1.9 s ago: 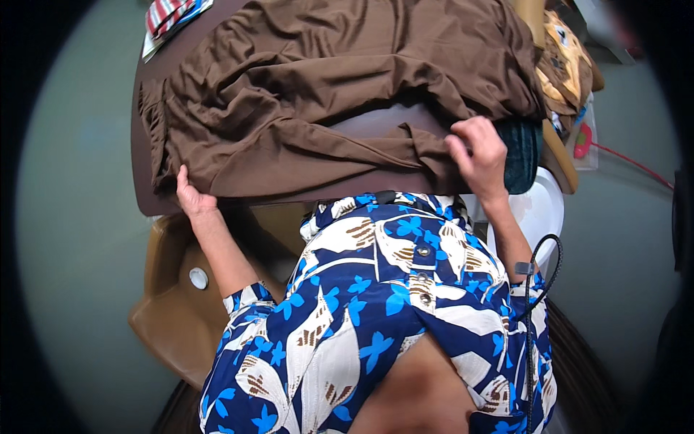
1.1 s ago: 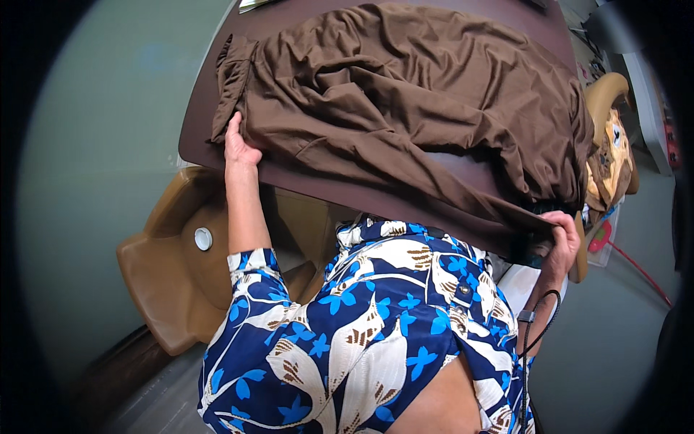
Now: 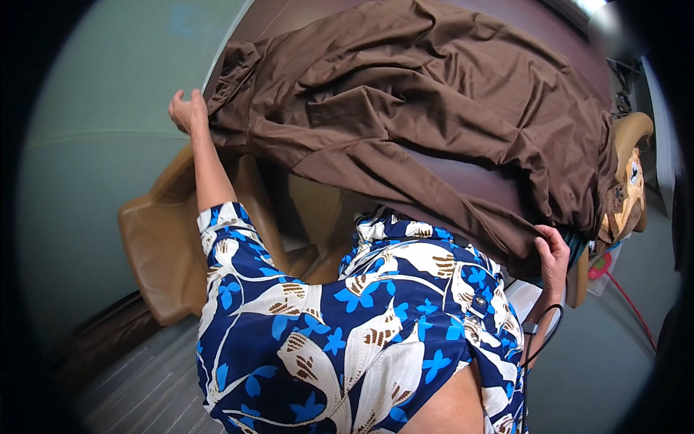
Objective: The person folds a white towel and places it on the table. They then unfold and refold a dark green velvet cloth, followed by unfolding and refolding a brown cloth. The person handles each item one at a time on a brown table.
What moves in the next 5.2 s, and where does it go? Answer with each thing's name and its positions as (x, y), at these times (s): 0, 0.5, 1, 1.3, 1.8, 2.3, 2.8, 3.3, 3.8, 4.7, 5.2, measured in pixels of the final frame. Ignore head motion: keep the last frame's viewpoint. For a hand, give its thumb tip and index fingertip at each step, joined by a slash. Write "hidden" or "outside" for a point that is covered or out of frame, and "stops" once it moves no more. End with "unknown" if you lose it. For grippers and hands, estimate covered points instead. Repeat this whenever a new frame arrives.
brown cloth: (401, 109) (409, 112) (405, 119) (420, 123) (476, 138) (469, 133) (480, 123) (510, 99) (461, 93) (434, 88) (446, 120)
left hand: (197, 86)/(182, 91) (183, 52)/(179, 60) (176, 88)/(162, 93) (216, 146)/(225, 157) (313, 169)/(324, 136) (281, 87)/(290, 80) (343, 23)/(334, 9) outside (384, 123)/(387, 107) (365, 100)/(369, 103) (378, 141)/(383, 126)
right hand: (538, 238)/(537, 230) (549, 238)/(548, 239) (547, 232)/(545, 232) (579, 262)/(575, 257) (581, 279)/(582, 266) (552, 236)/(555, 227) (584, 215)/(585, 218) (667, 205)/(669, 206) (558, 181)/(549, 177) (578, 135)/(568, 116) (631, 201)/(627, 190)

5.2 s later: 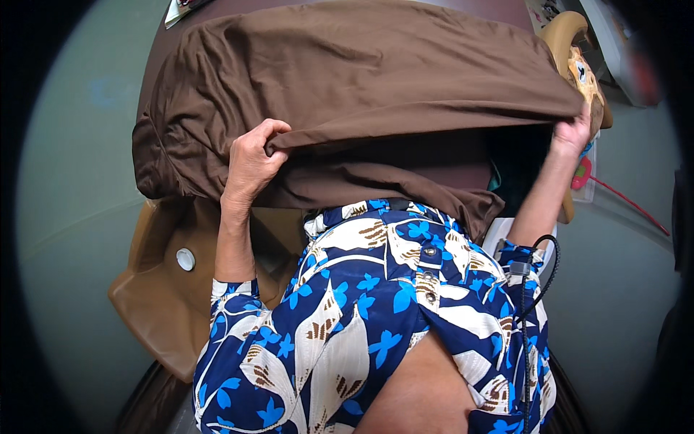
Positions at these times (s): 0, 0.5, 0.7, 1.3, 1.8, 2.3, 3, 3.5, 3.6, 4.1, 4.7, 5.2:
brown cloth: (352, 92) (354, 80) (350, 79) (342, 107) (353, 111) (366, 110) (365, 127) (364, 125) (368, 121) (382, 137) (389, 141) (376, 147)
left hand: (285, 144)/(283, 128) (216, 90)/(225, 67) (220, 96)/(234, 72) (243, 172)/(261, 153) (185, 67)/(180, 64) (196, 38)/(187, 38) (217, 122)/(216, 131) (232, 107)/(222, 129) (239, 113)/(221, 137) (169, 146)/(176, 139) (249, 121)/(239, 108) (267, 132)/(261, 125)
right hand: (585, 100)/(577, 90) (620, 125)/(621, 114) (610, 124)/(610, 114) (580, 160)/(580, 151) (568, 176)/(568, 169) (520, 51)/(527, 39) (525, 65)/(526, 62) (509, 46)/(506, 44) (512, 46)/(511, 43) (545, 140)/(546, 135) (525, 78)/(537, 70) (570, 85)/(571, 86)

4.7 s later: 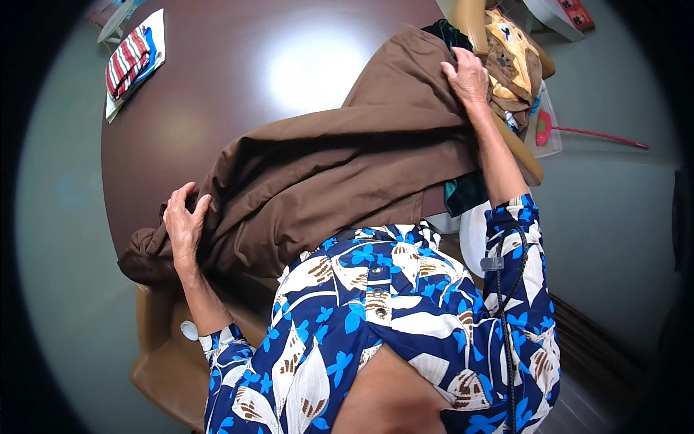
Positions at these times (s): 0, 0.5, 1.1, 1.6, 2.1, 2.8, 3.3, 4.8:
brown cloth: (331, 174) (315, 186) (342, 184) (350, 185) (330, 178) (347, 177) (373, 175) (355, 186)
left hand: (202, 197)/(190, 187) (220, 203)/(212, 198) (249, 203)/(242, 197) (225, 205)/(226, 202) (201, 200)/(198, 201) (239, 224)/(233, 221) (259, 275)/(253, 265) (136, 289)/(137, 268)
right hand: (442, 63)/(451, 49) (488, 50)/(490, 50) (502, 109)/(499, 110) (511, 110)/(515, 103) (527, 123)/(529, 118) (522, 130)/(518, 118) (545, 118)/(543, 108) (514, 141)/(510, 131)

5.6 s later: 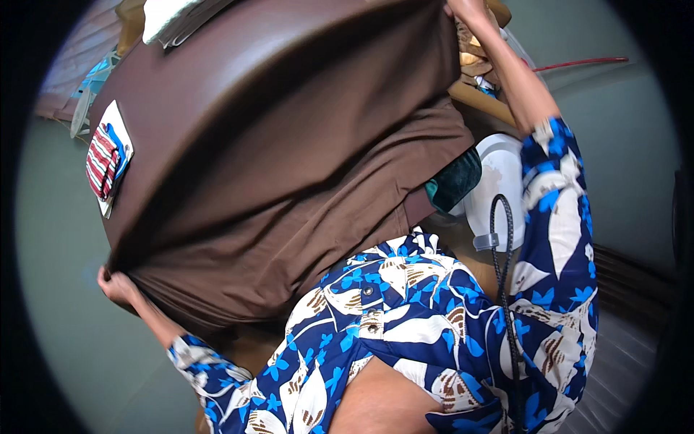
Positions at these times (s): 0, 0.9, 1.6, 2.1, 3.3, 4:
brown cloth: (298, 174) (276, 179) (272, 178) (289, 181) (294, 203) (299, 201)
left hand: (108, 271)/(101, 265) (159, 211)/(143, 212) (158, 184)/(142, 185) (180, 195)/(163, 191) (193, 266)/(176, 263) (215, 292)/(228, 276)
right hand: outside (372, 85)/(369, 65) (363, 128)/(351, 105) (361, 124)/(350, 102) (411, 196)/(402, 172) (416, 229)/(411, 216)

